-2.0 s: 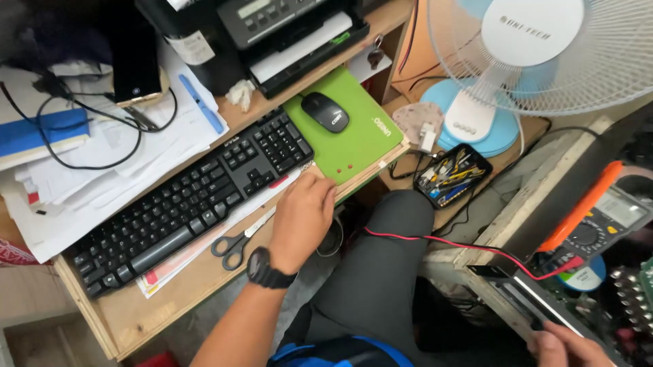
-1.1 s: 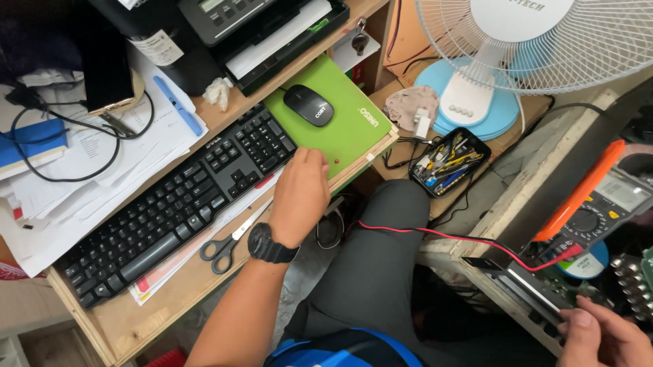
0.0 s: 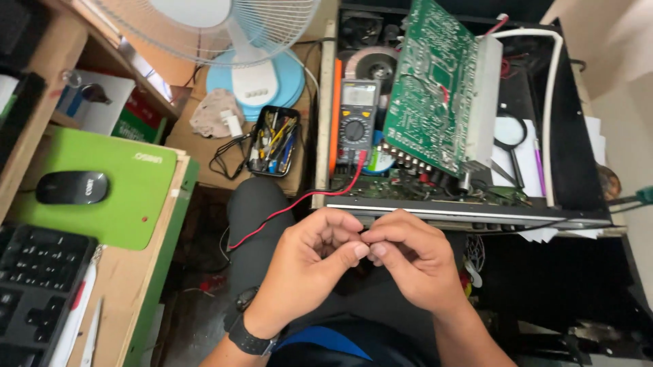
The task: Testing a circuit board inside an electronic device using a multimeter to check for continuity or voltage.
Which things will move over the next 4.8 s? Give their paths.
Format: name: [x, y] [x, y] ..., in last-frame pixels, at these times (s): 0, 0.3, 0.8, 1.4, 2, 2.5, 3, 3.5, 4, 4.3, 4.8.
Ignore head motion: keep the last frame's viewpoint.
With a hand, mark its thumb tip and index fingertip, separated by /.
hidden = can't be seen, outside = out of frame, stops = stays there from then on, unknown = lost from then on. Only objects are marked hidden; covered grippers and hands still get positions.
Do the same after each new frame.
small electronic component: [364, 233] [379, 232] [403, 238] [400, 242] [397, 241] [394, 241] [393, 242] hidden hidden hidden [316, 249]
left hand: [364, 245]/[361, 232] [380, 241]/[376, 236] [398, 240]/[404, 242] [397, 239]/[401, 252] [391, 242]/[395, 252] [392, 243]/[393, 247] [390, 242]/[391, 247] [313, 239]/[320, 244] [228, 270]/[238, 278] [263, 267]/[269, 276] [315, 260]/[317, 242]
right hand: [374, 243]/[364, 239] [391, 239]/[381, 239] [414, 238]/[406, 236] [406, 239]/[402, 240] [404, 239]/[399, 238] [401, 240]/[396, 240] [398, 241]/[395, 240] [331, 238]/[325, 237] [255, 263]/[259, 267] [290, 260]/[294, 270] [324, 244]/[323, 255]

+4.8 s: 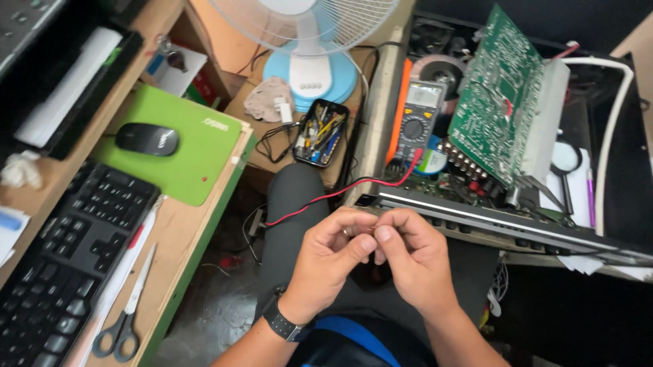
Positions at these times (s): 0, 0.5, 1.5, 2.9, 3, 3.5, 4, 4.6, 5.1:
small electronic component: [371, 230] [361, 215] hidden hidden hidden hidden hidden hidden hidden
red multimeter probe with lead: [342, 191] [342, 191] [342, 191] [396, 259] [387, 267] [385, 275] [383, 289] [420, 311] [443, 290]
black and gray multimeter probe with lead: hidden hidden hidden hidden hidden hidden [389, 266] [415, 251] [435, 254]
left hand: [373, 239]/[375, 223] [354, 218]/[356, 215] [334, 223]/[337, 226] [277, 294]/[279, 294] [277, 288]/[280, 289] [375, 317]/[379, 311] [354, 293]/[355, 292] [372, 271]/[375, 271] [390, 260]/[396, 260]
right hand: [381, 227]/[377, 237] [371, 221]/[364, 223] [424, 129]/[427, 131] [572, 234]/[546, 219] [566, 261]/[528, 245] [306, 288]/[308, 253] [397, 252]/[364, 254] [398, 283]/[407, 234] [417, 257]/[414, 243]

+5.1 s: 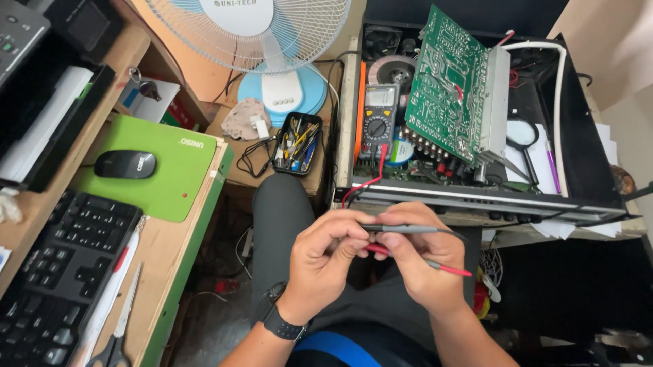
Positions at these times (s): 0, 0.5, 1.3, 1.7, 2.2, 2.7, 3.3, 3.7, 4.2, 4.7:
small electronic component: hidden [355, 184] [347, 170] [351, 166] stops
red multimeter probe with lead: [413, 259] [409, 217] [405, 198] [414, 202] [406, 202] [402, 201] stops
black and gray multimeter probe with lead: [403, 228] [403, 186] [405, 176] [414, 177] [403, 180] stops
left hand: [359, 237]/[366, 237] [349, 184]/[352, 185] [338, 161]/[343, 161] [342, 165]/[345, 160] [342, 165]/[345, 161] [348, 167]/[351, 165] stops
right hand: [388, 234]/[383, 221] [397, 193]/[400, 176] [392, 180]/[393, 168] [402, 180]/[404, 170] [386, 179]/[387, 167] [384, 177]/[386, 164] [379, 180]/[380, 165] stops

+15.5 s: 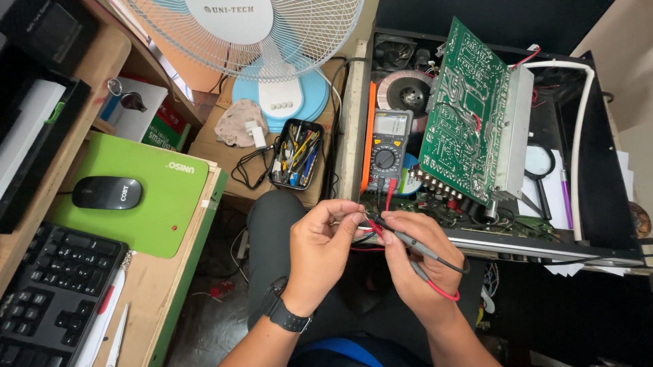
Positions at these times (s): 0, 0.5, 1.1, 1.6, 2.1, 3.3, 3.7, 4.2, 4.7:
small electronic component: [364, 212] [363, 212] [362, 211] hidden hidden hidden [396, 193] [400, 197] [401, 199]
red multimeter probe with lead: [406, 257] [403, 257] [401, 257] [417, 256] [380, 216] [425, 263] [450, 262] [446, 255] [445, 252]
black and gray multimeter probe with lead: [409, 241] [405, 243] [403, 244] [420, 233] [396, 209] [431, 243] [458, 241] stops
left hand: [359, 217]/[360, 208] [359, 215]/[360, 208] [358, 215]/[359, 208] [257, 216]/[264, 210] [153, 248]/[171, 246] [355, 209]/[362, 204] [386, 192]/[396, 186] [392, 197]/[398, 195] [395, 201]/[401, 200]
right hand: [386, 232]/[386, 222] [382, 233]/[382, 224] [380, 235]/[379, 226] [397, 223]/[399, 215] [389, 215]/[387, 198] [408, 232]/[411, 224] [434, 232]/[438, 223] [429, 223]/[434, 215] [426, 223]/[429, 212]

